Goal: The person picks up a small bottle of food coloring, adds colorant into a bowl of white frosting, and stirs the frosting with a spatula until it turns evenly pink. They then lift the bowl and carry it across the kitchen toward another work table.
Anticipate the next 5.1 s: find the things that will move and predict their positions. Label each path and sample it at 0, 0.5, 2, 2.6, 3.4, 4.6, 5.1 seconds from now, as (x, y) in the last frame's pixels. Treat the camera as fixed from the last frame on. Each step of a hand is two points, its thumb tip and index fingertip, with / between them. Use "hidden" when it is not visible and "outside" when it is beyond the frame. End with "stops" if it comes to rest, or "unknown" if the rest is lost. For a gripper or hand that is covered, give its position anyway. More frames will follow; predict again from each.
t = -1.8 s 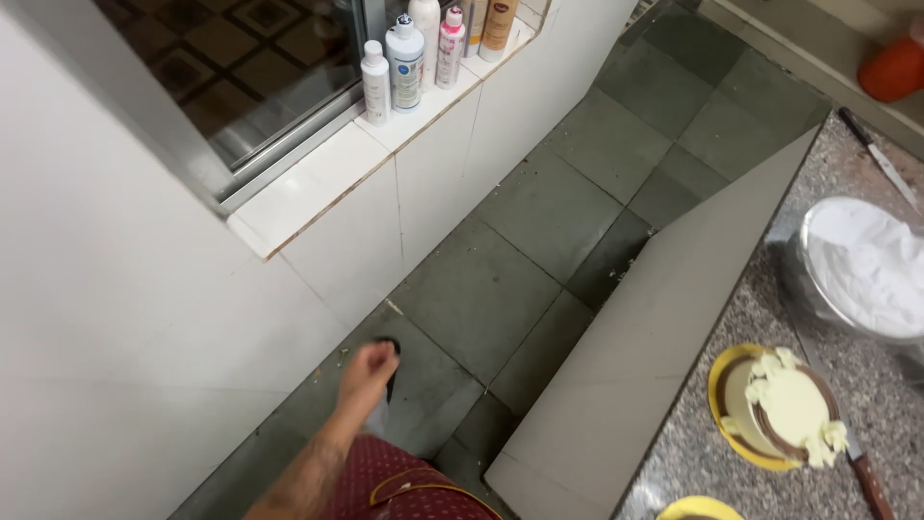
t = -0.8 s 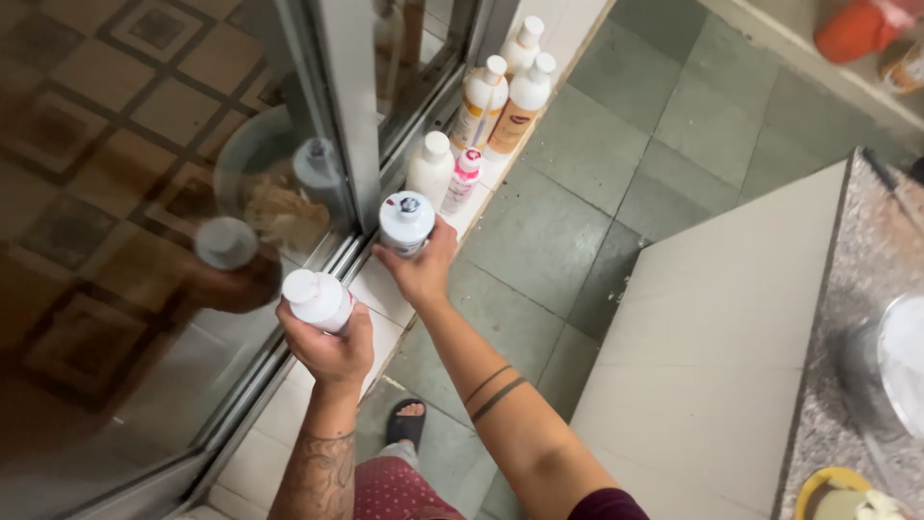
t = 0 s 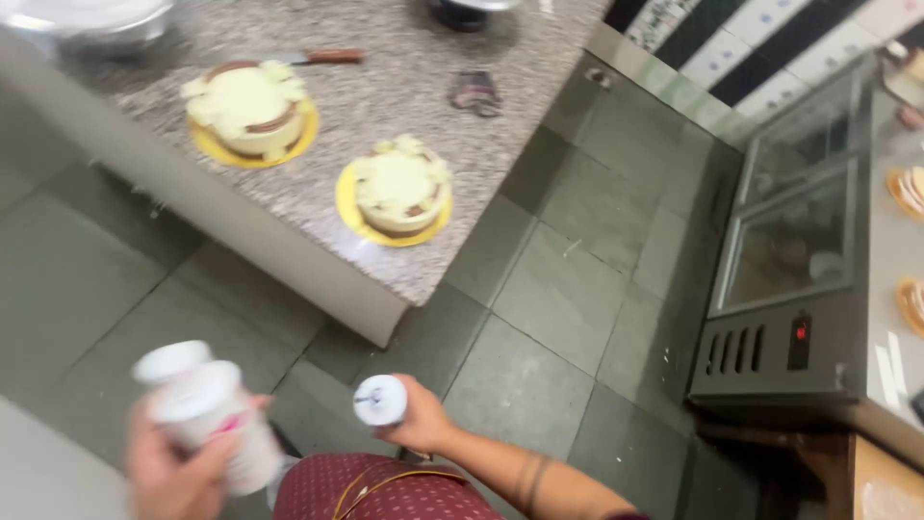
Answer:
slim white food coloring bottle with pink label: (217, 422) (604, 248) (601, 18) outside outside outside outside
wide white food coloring bottle with blue label: (381, 402) (627, 305) outside outside outside outside outside
left hand: (245, 437)/(210, 382) (586, 268)/(573, 243) (598, 41)/(575, 30) outside outside outside outside
right hand: (374, 445)/(382, 393) (563, 340)/(581, 329) (561, 57)/(546, 41) outside outside outside (554, 31)/(525, 13)

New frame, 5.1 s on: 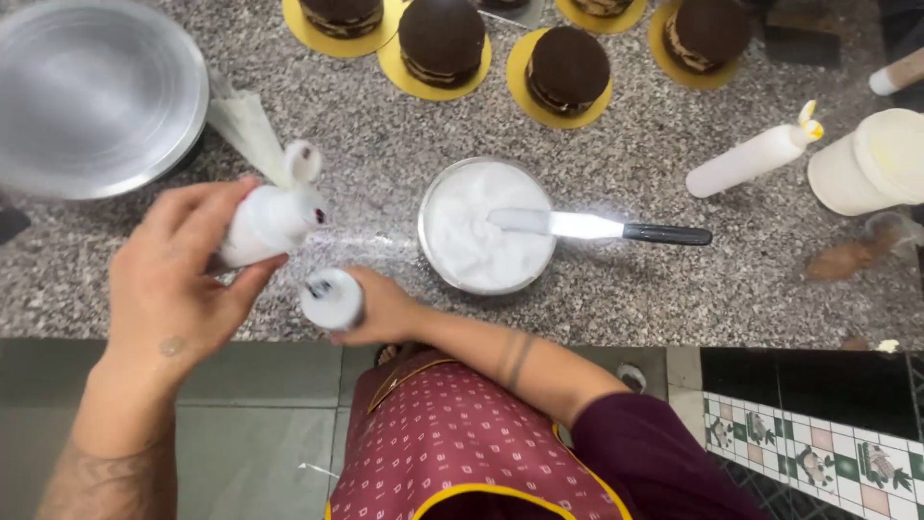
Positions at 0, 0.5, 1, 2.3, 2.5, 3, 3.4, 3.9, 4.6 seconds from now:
slim white food coloring bottle with pink label: (266, 224) (409, 223) (416, 210) (426, 205) (443, 208) (397, 165) (388, 160) (400, 160) (400, 160)
wide white food coloring bottle with blue label: (333, 300) (652, 382) (702, 390) (689, 380) (688, 370) (588, 310) (545, 274) (538, 263) (547, 258)
left hand: (285, 259)/(260, 182) (408, 244)/(444, 204) (419, 226)/(455, 206) (435, 214)/(466, 200) (444, 227)/(474, 194) (417, 189)/(394, 146) (415, 180)/(374, 146) (429, 179)/(391, 145) (432, 178)/(394, 146)
right hand: (336, 340)/(324, 277) (569, 408)/(599, 346) (629, 393)/(674, 367) (622, 387)/(683, 365) (615, 383)/(683, 349) (573, 329)/(635, 281) (560, 309)/(604, 256) (568, 303)/(588, 244) (575, 295)/(583, 235)

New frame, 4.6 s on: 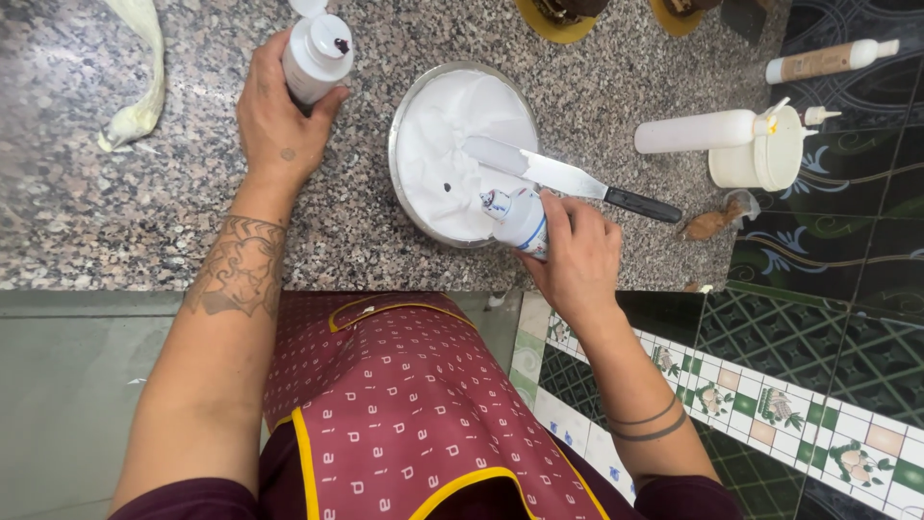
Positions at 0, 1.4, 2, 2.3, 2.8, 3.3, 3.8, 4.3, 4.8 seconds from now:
slim white food coloring bottle with pink label: (316, 61) (321, 60) (275, 11) stops
wide white food coloring bottle with blue label: (520, 221) (611, 283) (654, 190) stops
long metal spatula with black handle: (572, 181) (572, 181) (572, 181) (598, 146) (595, 216) (584, 280) (595, 310) (584, 239) (569, 250)
left hand: (346, 91)/(293, 32) (352, 98)/(300, 40) (320, 149)/(243, 94) (327, 170)/(278, 122) (324, 166)/(287, 128) (329, 162)/(300, 124) (330, 166)/(300, 127) (327, 172)/(292, 138) (325, 168)/(290, 134)
right hand: (520, 254)/(547, 193) (590, 283)/(641, 272) (629, 235)/(675, 240) (600, 140)/(604, 133) (607, 217)/(607, 196) (605, 292)/(604, 276) (597, 331)/(598, 319) (576, 236)/(579, 218) (550, 242)/(552, 233)

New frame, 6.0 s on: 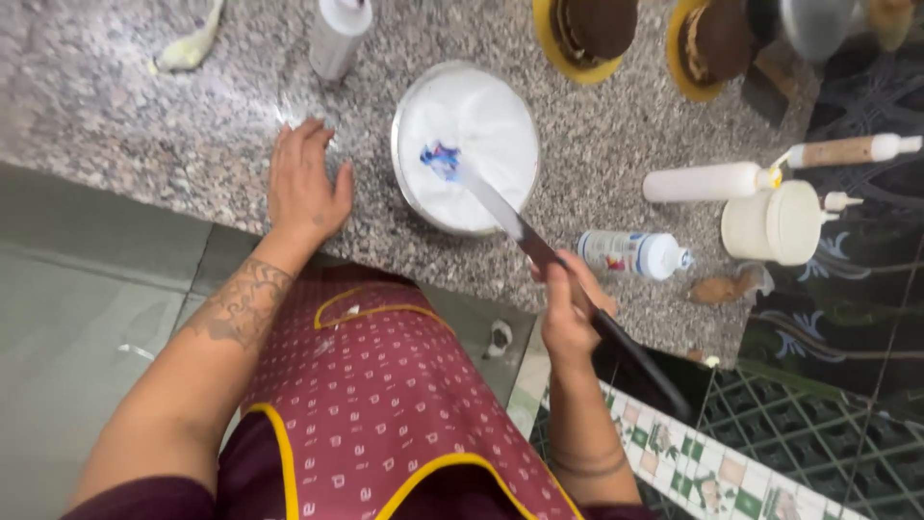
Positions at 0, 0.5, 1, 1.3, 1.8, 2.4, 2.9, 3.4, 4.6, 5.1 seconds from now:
slim white food coloring bottle with pink label: (339, 36) (339, 36) (339, 36) (339, 36) (339, 36) (361, 61) (409, 141) (463, 148) (609, 201) (681, 219)
long metal spatula with black handle: (559, 274) (525, 291) (537, 294) (568, 278) (585, 290) (521, 348) (564, 332) (557, 328) (564, 337) (571, 339)
left hand: (346, 169)/(329, 131) (345, 167)/(327, 130) (343, 162)/(323, 126) (340, 160)/(321, 123) (331, 141)/(304, 99) (342, 73)/(344, 19) (377, 156)/(422, 133) (390, 148)/(427, 138) (398, 162)/(447, 140) (408, 163)/(446, 125)
right hand: (552, 274)/(557, 258) (526, 274)/(530, 266) (530, 276)/(537, 265) (557, 268)/(565, 253) (567, 269)/(571, 255) (510, 339)/(498, 327) (554, 322)/(557, 304) (557, 319)/(555, 300) (563, 324)/(561, 303) (565, 326)/(571, 307)

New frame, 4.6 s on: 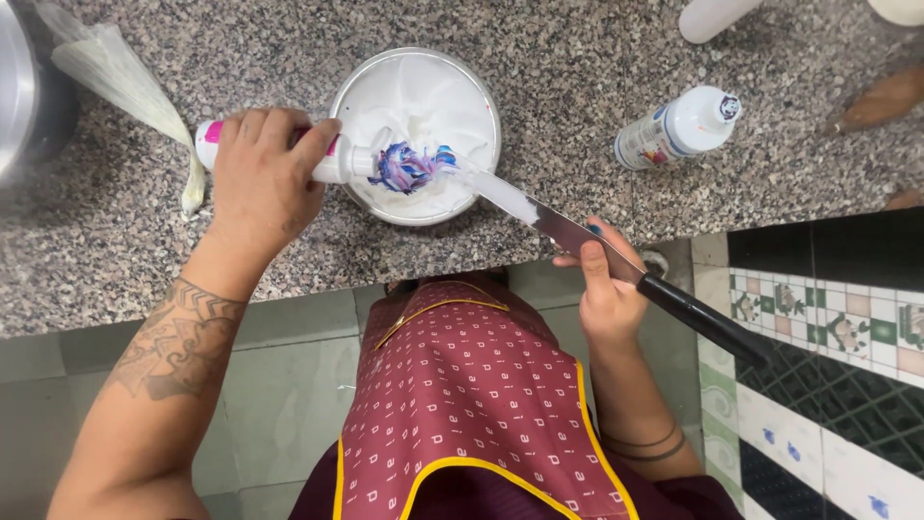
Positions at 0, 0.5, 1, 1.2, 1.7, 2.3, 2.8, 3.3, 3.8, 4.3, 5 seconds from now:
slim white food coloring bottle with pink label: (283, 152) (239, 159) (139, 123) (85, 93) outside stops
long metal spatula with black handle: (606, 260) (594, 265) (565, 212) (587, 219) (499, 220) (529, 193) (480, 230) (438, 257) (508, 228) (511, 200) (524, 245)
round metal bowl of frosting: (414, 136) (414, 136) (414, 136) (414, 136) (386, 98) (404, 120) (391, 114) (378, 120) (369, 134) (378, 142) (388, 162)
left hand: (312, 168)/(335, 123) (327, 163)/(326, 110) (296, 113)/(237, 90) (297, 88)/(224, 58) (443, 211)/(363, 140) (440, 227)/(383, 154) (441, 243)/(369, 173) (428, 222)/(341, 145) (408, 234)/(316, 160) (415, 252)/(339, 175) (415, 245)/(335, 170)
right hand: (594, 246)/(594, 219) (579, 253)/(582, 225) (551, 200)/(555, 179) (566, 198)/(575, 173) (475, 225)/(461, 221) (498, 208)/(485, 209) (453, 226)/(433, 231) (445, 241)/(435, 244) (478, 209)/(468, 211) (468, 206)/(456, 207) (506, 214)/(495, 225)

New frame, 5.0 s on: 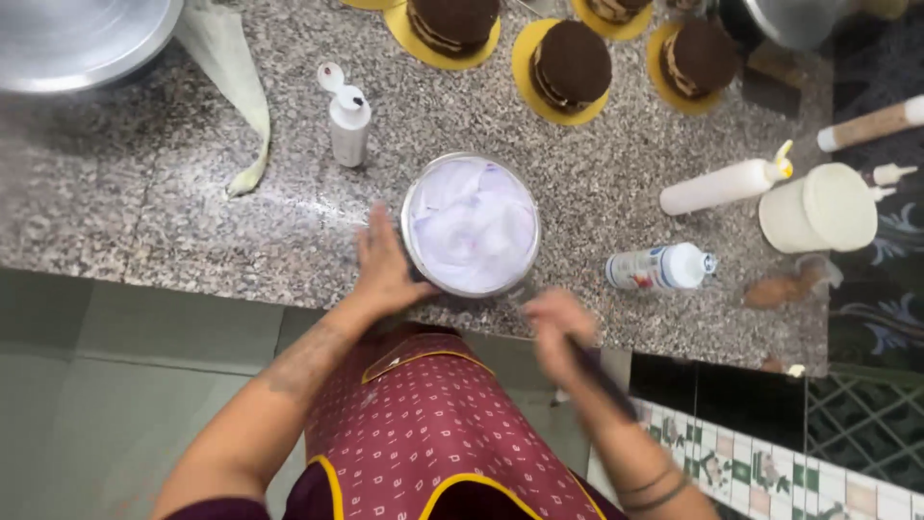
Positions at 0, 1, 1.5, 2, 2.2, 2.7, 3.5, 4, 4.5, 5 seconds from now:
long metal spatula with black handle: (553, 326) (488, 316) (546, 326) (582, 286) (484, 305) (554, 329) (559, 289) (500, 333) (593, 306) (514, 308)
round metal bowl of frosting: (471, 225) (469, 200) (466, 220) (471, 205) (464, 202) (470, 220) (474, 210) (476, 217) (488, 218) (487, 210)
left hand: (448, 299)/(403, 214) (452, 292)/(426, 216) (442, 287)/(410, 207) (439, 304)/(412, 220) (444, 290)/(421, 216) (441, 289)/(407, 204) (448, 299)/(411, 217) (456, 298)/(420, 218) (446, 306)/(416, 219) (465, 302)/(444, 219)
right hand: (546, 296)/(531, 303) (493, 298)/(488, 300) (539, 297)/(529, 300) (540, 277)/(533, 277) (488, 296)/(481, 292) (531, 287)/(521, 297) (528, 283)/(518, 277) (511, 307)/(504, 305) (545, 291)/(543, 288) (513, 294)/(507, 292)

